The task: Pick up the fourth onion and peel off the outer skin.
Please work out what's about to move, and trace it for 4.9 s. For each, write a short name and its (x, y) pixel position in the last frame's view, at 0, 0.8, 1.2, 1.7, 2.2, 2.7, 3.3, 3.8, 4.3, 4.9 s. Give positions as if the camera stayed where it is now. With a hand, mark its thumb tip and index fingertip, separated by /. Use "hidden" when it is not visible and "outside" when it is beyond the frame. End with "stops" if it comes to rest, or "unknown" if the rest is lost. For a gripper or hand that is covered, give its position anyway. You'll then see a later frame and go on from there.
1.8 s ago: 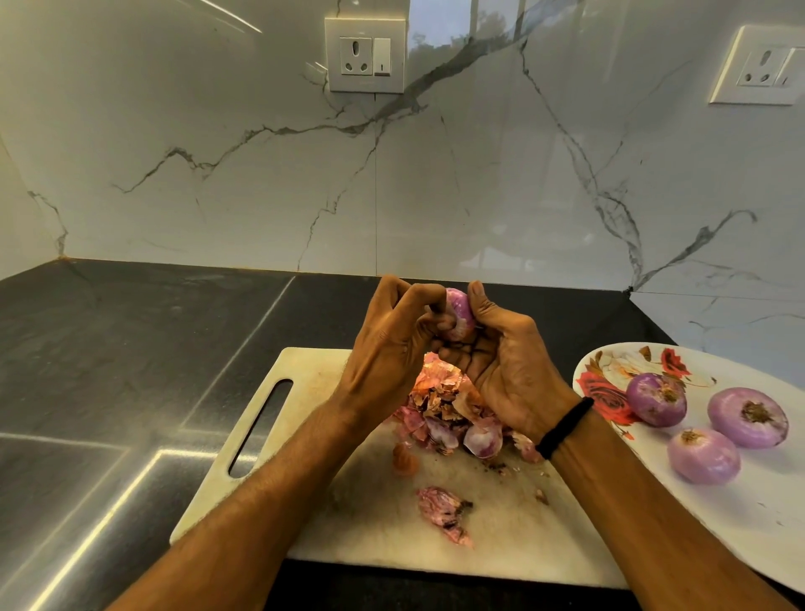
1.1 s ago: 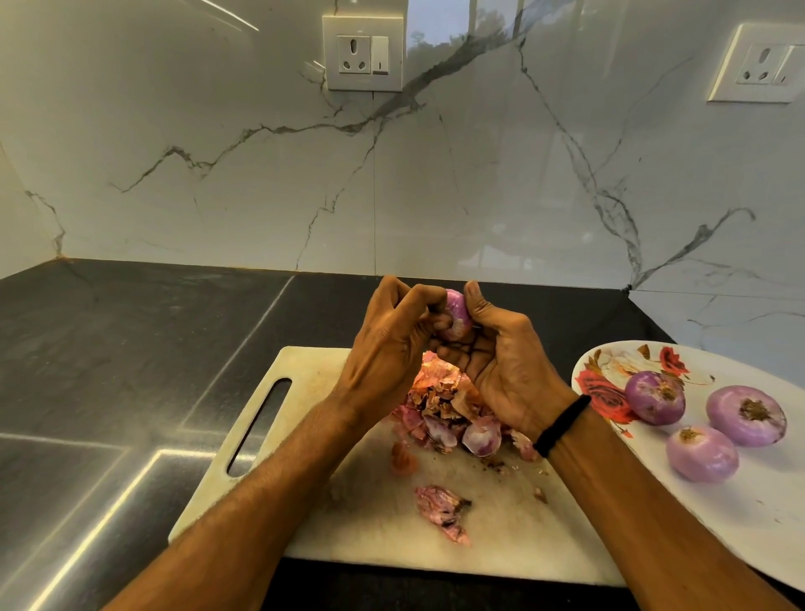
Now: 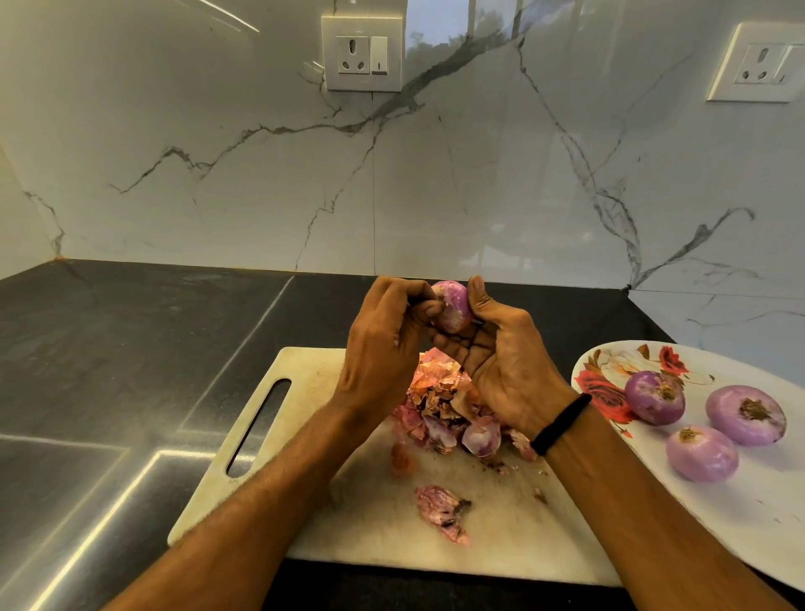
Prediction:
left hand: (421, 300)/(422, 293) (430, 313)/(433, 295) (426, 317)/(438, 296) (407, 300)/(411, 299) (421, 297)/(413, 279) (441, 309)/(441, 285) (439, 311)/(439, 287) (440, 311)/(435, 290) (443, 311)/(439, 288) (440, 316)/(440, 300)
right hand: (476, 282)/(438, 293) (474, 283)/(442, 299) (475, 284)/(440, 301) (466, 280)/(431, 291) (473, 284)/(442, 292) (482, 277)/(445, 293) (479, 278)/(443, 294) (481, 277)/(442, 296) (475, 278)/(439, 305) (471, 282)/(441, 312)

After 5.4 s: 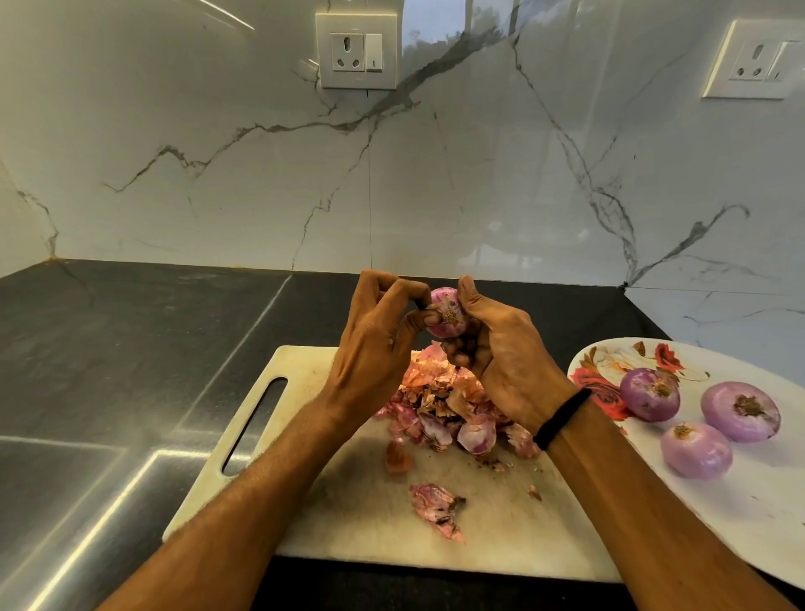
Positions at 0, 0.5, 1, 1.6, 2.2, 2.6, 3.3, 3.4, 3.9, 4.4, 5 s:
left hand: (424, 309)/(420, 293) (412, 305)/(419, 286) (416, 298)/(411, 282) (424, 304)/(419, 289) (414, 298)/(411, 288) (422, 302)/(415, 288) (421, 304)/(425, 279) (420, 301)/(425, 280) (418, 306)/(423, 284) (413, 304)/(418, 294) (395, 291)/(393, 304)
right hand: (466, 279)/(435, 308) (467, 280)/(436, 297) (463, 288)/(441, 291) (448, 302)/(446, 293) (449, 302)/(443, 292) (444, 302)/(448, 292) (464, 290)/(442, 290) (464, 290)/(441, 292) (463, 292)/(440, 293) (459, 294)/(437, 296) (470, 278)/(438, 291)

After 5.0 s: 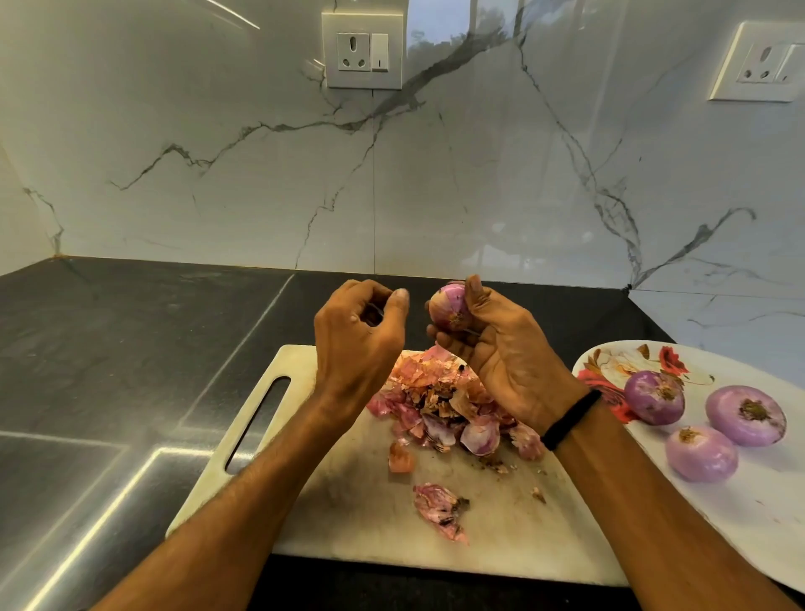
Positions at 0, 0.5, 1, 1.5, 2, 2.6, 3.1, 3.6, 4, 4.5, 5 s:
left hand: (399, 291)/(398, 304) (426, 307)/(424, 285) (429, 311)/(432, 290) (424, 311)/(430, 297) (425, 311)/(430, 290) (430, 308)/(422, 281) (426, 308)/(420, 296) (429, 308)/(429, 289) (429, 307)/(426, 299) stops

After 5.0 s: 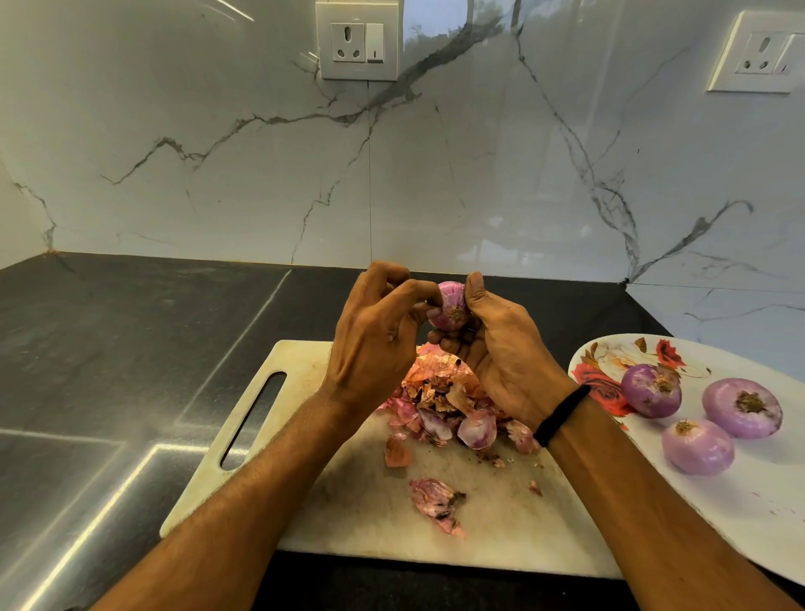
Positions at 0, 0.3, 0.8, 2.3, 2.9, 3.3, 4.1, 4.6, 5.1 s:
small red onion: (449, 306) (450, 306) (451, 307) (432, 298) (421, 288) (416, 288) (429, 302) (417, 287) (422, 291)
left hand: (421, 304)/(426, 292) (430, 305)/(432, 283) (429, 305)/(431, 288) (438, 308)/(432, 280) (423, 285)/(418, 272) (415, 288)/(418, 255) (441, 321)/(438, 266) (424, 304)/(417, 259) (428, 307)/(422, 263)
right hand: (475, 275)/(438, 293) (478, 275)/(438, 291) (476, 275)/(438, 293) (451, 291)/(450, 275) (456, 286)/(452, 278) (462, 288)/(459, 272) (447, 298)/(446, 279) (454, 288)/(453, 278) (445, 295)/(447, 275)

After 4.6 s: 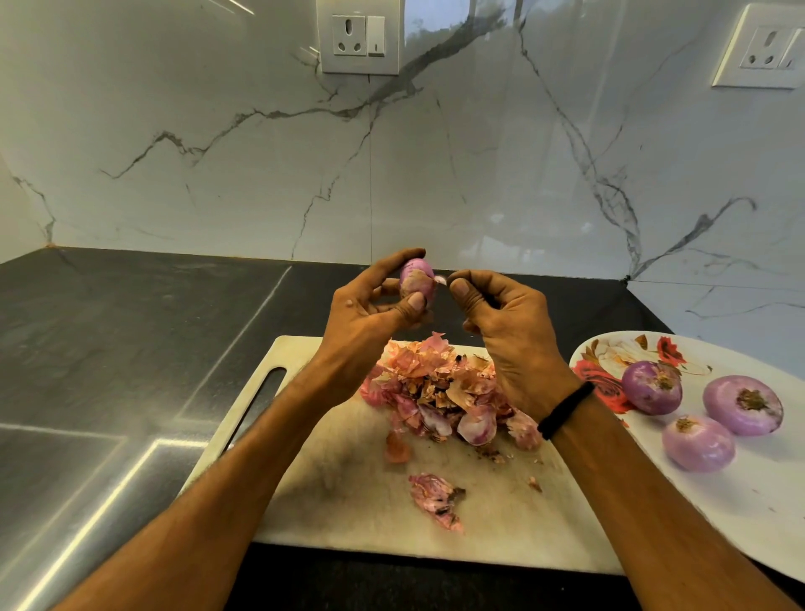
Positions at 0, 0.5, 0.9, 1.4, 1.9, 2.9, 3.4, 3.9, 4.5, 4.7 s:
left hand: (424, 300)/(418, 254) (429, 302)/(423, 259) (433, 305)/(429, 262) (431, 306)/(431, 265) (434, 310)/(428, 262) (440, 315)/(433, 265) stops
right hand: (455, 284)/(454, 274) (446, 290)/(448, 270) (448, 290)/(449, 277) (452, 287)/(445, 265) (455, 281)/(455, 267) (447, 289)/(444, 274) (450, 285)/(447, 269) (451, 287)/(447, 272) (452, 285)/(447, 258) (449, 289)/(444, 272)

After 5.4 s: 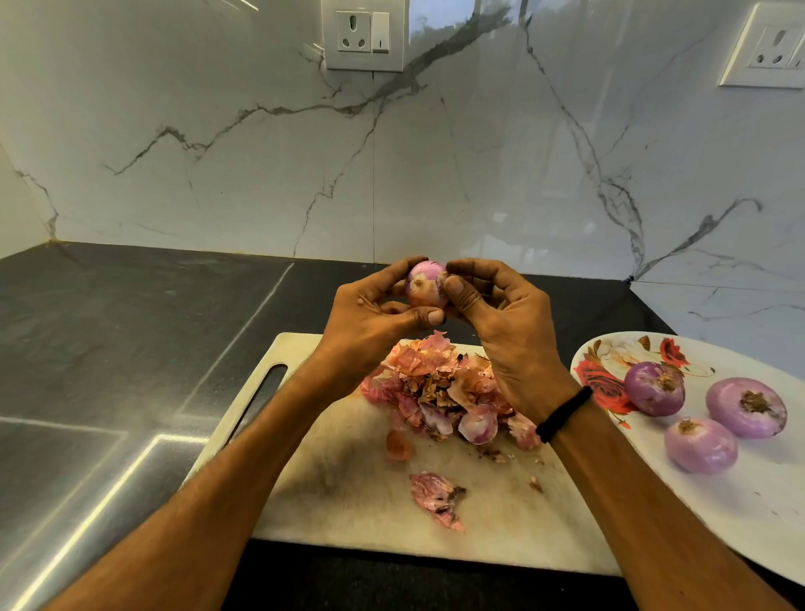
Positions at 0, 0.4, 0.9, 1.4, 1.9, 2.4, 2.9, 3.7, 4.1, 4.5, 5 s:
small red onion: (428, 285) (433, 296) (432, 295) (433, 298) (437, 299) (427, 291) (429, 290) (431, 283) (421, 273) (421, 273) (427, 279)
left hand: (439, 317)/(424, 260) (449, 332)/(431, 258) (453, 328)/(433, 259) (456, 327)/(435, 263) (459, 333)/(436, 264) (453, 323)/(427, 258) (451, 325)/(433, 257) (439, 307)/(428, 254) (428, 300)/(417, 252) (425, 298)/(412, 256) (417, 291)/(429, 266)
right hand: (454, 283)/(453, 265) (455, 283)/(456, 272) (458, 274)/(457, 274) (458, 279)/(454, 283) (467, 274)/(464, 283) (456, 274)/(461, 272) (476, 269)/(465, 274) (449, 277)/(458, 265) (471, 281)/(467, 271) (446, 306)/(459, 269) (440, 302)/(450, 275)

